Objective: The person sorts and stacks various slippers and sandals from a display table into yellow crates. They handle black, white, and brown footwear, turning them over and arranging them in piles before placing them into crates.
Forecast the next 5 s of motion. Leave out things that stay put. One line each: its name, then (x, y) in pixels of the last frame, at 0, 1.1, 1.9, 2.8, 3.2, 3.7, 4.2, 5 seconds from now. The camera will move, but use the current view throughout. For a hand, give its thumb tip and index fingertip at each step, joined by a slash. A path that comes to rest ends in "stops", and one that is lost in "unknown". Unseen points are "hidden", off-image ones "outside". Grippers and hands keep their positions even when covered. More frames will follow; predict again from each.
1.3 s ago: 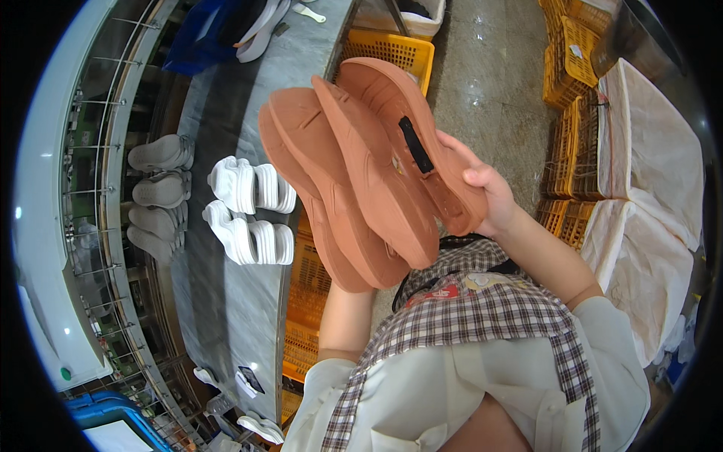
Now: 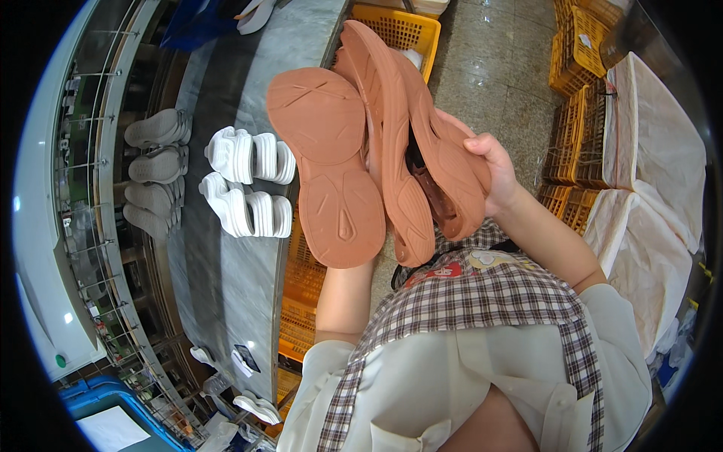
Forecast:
bunch of brown shoe soles: (378, 153) (378, 164) (395, 141) (309, 67) (300, 52) (307, 44) stops
right hand: (468, 141)/(425, 113) (451, 249)/(434, 129) (448, 174)/(427, 105) (309, 27)/(319, 22) (286, 16)/(298, 13) (340, 85)/(337, 84) (422, 177)/(422, 177) (420, 218)/(423, 216)

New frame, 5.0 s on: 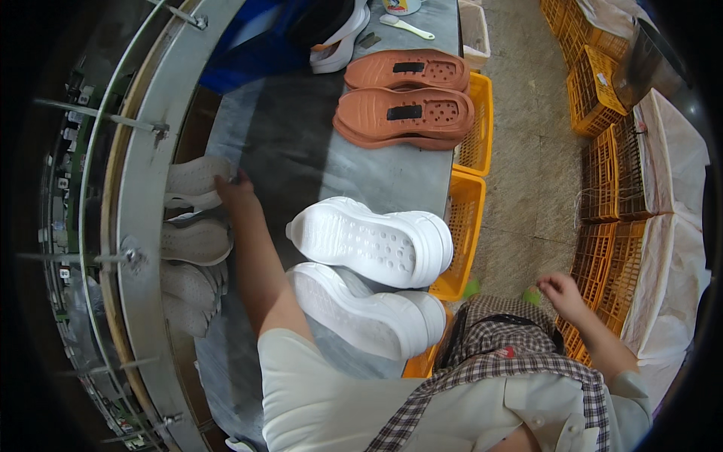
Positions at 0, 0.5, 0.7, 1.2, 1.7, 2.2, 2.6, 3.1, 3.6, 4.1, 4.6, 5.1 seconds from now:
stack of white shoe soles: (198, 183) (283, 153) (300, 152) (663, 265) hidden (682, 315) (653, 323) (646, 327) (654, 326) (674, 330) (678, 324) (669, 306)
left hand: (217, 172)/(222, 176) (272, 181)/(302, 173) (279, 185)/(316, 174) (442, 297)/(482, 243) (620, 359)/(609, 309) (673, 265)/(658, 253) (642, 267)/(632, 269) (632, 273)/(622, 273) (639, 276)/(629, 276) (634, 290)/(639, 279) (635, 285)/(634, 261) (600, 266)/(586, 240)
right hand: (542, 287)/(540, 284) (352, 120)/(348, 149) (337, 108)/(314, 140) (546, 145)/(456, 139) (682, 285)/(656, 255) (685, 310)/(671, 286) (660, 310)/(639, 308) (652, 310)/(629, 313) (660, 312)/(630, 304) (669, 334)/(657, 295) (662, 343)/(664, 293) (651, 343)/(652, 305)

